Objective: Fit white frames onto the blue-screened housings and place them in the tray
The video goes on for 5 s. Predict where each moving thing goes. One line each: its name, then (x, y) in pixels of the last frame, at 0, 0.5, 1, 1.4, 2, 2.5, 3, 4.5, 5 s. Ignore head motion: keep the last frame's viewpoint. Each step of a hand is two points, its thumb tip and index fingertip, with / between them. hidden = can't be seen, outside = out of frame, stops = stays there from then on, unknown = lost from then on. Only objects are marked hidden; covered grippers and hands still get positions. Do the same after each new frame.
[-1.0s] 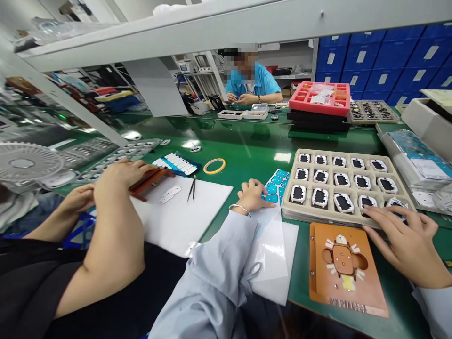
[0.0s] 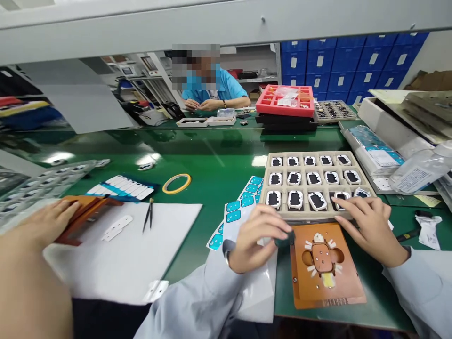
white watch housing frame: (340, 201) (338, 199) (344, 208) (340, 245) (332, 246) (331, 246) (334, 245) (346, 216) (337, 200)
blue screen film: (284, 239) (324, 261) (323, 256) (323, 256) (325, 261) (323, 260) (323, 258) (350, 216) (337, 200)
left hand: (282, 238)/(288, 241) (309, 262)/(327, 263) (319, 311)/(332, 271) (320, 314)/(331, 267) (320, 310)/(328, 268) (319, 305)/(326, 266) (312, 268)/(321, 254) (256, 209)/(256, 205) (246, 225)/(237, 217)
right hand: (338, 215)/(333, 200) (336, 213)/(332, 207) (347, 216)/(348, 214) (337, 244)/(339, 238) (342, 257)/(351, 256) (339, 261)/(334, 240) (341, 261)/(336, 242) (352, 228)/(347, 217) (343, 215)/(338, 214)

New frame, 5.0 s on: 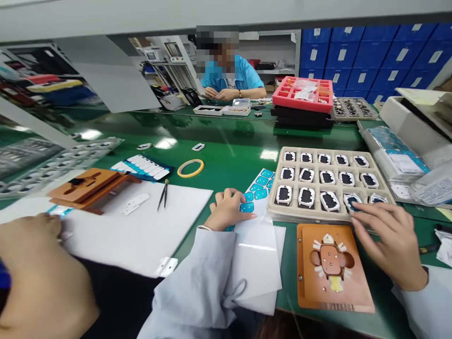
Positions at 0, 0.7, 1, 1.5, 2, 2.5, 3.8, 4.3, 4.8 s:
white watch housing frame: (330, 202) (332, 199) (336, 199) (338, 202) (355, 214) (358, 230) (350, 248) (350, 248) (334, 258)
blue screen film: hidden hidden hidden hidden (246, 195) (340, 272) (335, 264) (334, 260) (333, 258)
left hand: (254, 216)/(245, 207) (256, 214)/(247, 206) (257, 214)/(246, 203) (258, 214)/(247, 201) (252, 193)/(250, 188) (334, 266)/(338, 283) (325, 285)/(336, 272) (331, 287)/(335, 267) (336, 292)/(333, 244)
right hand: (358, 219)/(353, 217) (340, 213)/(333, 211) (338, 215)/(334, 212) (339, 215)/(337, 213) (352, 214)/(358, 204) (375, 231)/(361, 226) (362, 259)/(349, 239) (362, 259)/(352, 242) (346, 273)/(339, 256)

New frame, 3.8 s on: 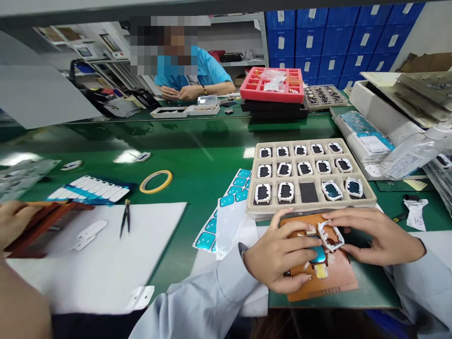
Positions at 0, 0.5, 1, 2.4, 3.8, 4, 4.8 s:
white watch housing frame: (331, 235) (329, 235) (315, 249) (335, 227) (369, 209) (378, 226) (369, 255)
blue screen film: (318, 253) (316, 250) (315, 249) (334, 227) (387, 219) hidden (380, 265)
left hand: (310, 276)/(319, 262) (314, 277)/(318, 257) (320, 280)/(313, 235) (317, 286)/(326, 240) unknown
right hand: (342, 243)/(328, 226) (341, 243)/(330, 230) (327, 260)/(320, 245) (348, 235)/(339, 223) unknown

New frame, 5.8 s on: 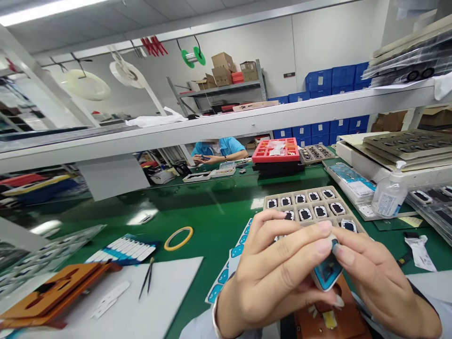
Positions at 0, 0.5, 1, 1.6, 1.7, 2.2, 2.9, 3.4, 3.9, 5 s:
white watch housing frame: (327, 265) (326, 270) (313, 285) (307, 265) (307, 266) (318, 230) (313, 236) (311, 244) (313, 263) (311, 234)
blue screen film: (328, 266) (327, 272) (315, 284) (308, 265) (308, 266) (318, 230) (314, 236) (313, 244) (315, 263) (311, 234)
backing sheet of blue films: (232, 260) (232, 260) (232, 260) (232, 260) (232, 260) (232, 260) (232, 260) (232, 260) (232, 260) (253, 238)
left hand: (347, 307)/(326, 244) (342, 314)/(328, 248) (321, 337)/(332, 245) (310, 327)/(325, 220) (312, 323)/(325, 219) (335, 285)/(320, 199) (326, 273)/(316, 217) (313, 268)/(324, 224) (309, 269)/(330, 232) (252, 235)/(248, 234)
right hand: (331, 247)/(292, 231) (333, 248)/(293, 248) (323, 264)/(319, 310) (311, 245)/(318, 293) (308, 246)/(316, 292) (322, 214)/(322, 244) (321, 222)/(311, 214) (316, 230)/(312, 221) (310, 238)/(304, 225) (315, 224)/(310, 233)

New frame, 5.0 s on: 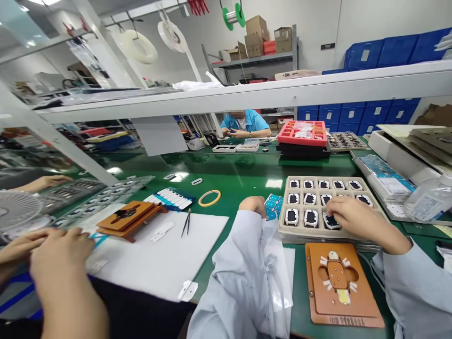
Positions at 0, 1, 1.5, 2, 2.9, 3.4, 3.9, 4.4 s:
white watch housing frame: (311, 218) (311, 216) (312, 218) (314, 219) (352, 236) (346, 251) (347, 252) (348, 255)
backing sheet of blue films: (272, 211) (271, 211) (272, 212) (273, 211) (260, 227) stops
left hand: (272, 208)/(268, 207) (271, 217)/(265, 213) (199, 202)/(198, 200) (272, 213)/(267, 210) (332, 258)/(339, 267) (337, 278)/(345, 274) (348, 289)/(342, 275) (348, 301)/(341, 276)
right hand: (338, 211)/(331, 219) (319, 222)/(316, 226) (316, 227)/(311, 230) (315, 229)/(310, 224) (363, 247)/(352, 236) (359, 271)/(349, 268) (358, 273)/(349, 266) (364, 275)/(351, 261)

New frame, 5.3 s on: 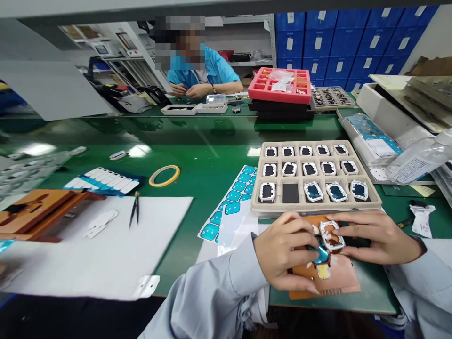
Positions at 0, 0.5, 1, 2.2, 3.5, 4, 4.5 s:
white watch housing frame: (332, 235) (332, 235) (332, 237) (317, 249) (338, 246) (330, 239) (292, 194)
blue screen film: (319, 252) (319, 254) (318, 252) (317, 249) (337, 246) (328, 239) (292, 194)
backing sheet of blue films: (230, 206) (230, 206) (230, 206) (230, 206) (229, 199) (228, 195) (224, 198)
left hand: (327, 298)/(322, 260) (328, 299)/(319, 264) (325, 278)/(318, 253) (324, 268)/(313, 239) (238, 215)/(216, 205) (251, 211)/(218, 197) (233, 223)/(204, 179)
right hand: (344, 249)/(333, 236) (343, 250)/(334, 236) (344, 251)/(334, 237) (328, 262)/(325, 252) (350, 261)/(339, 242) (337, 251)/(337, 237) (299, 193)/(296, 191)

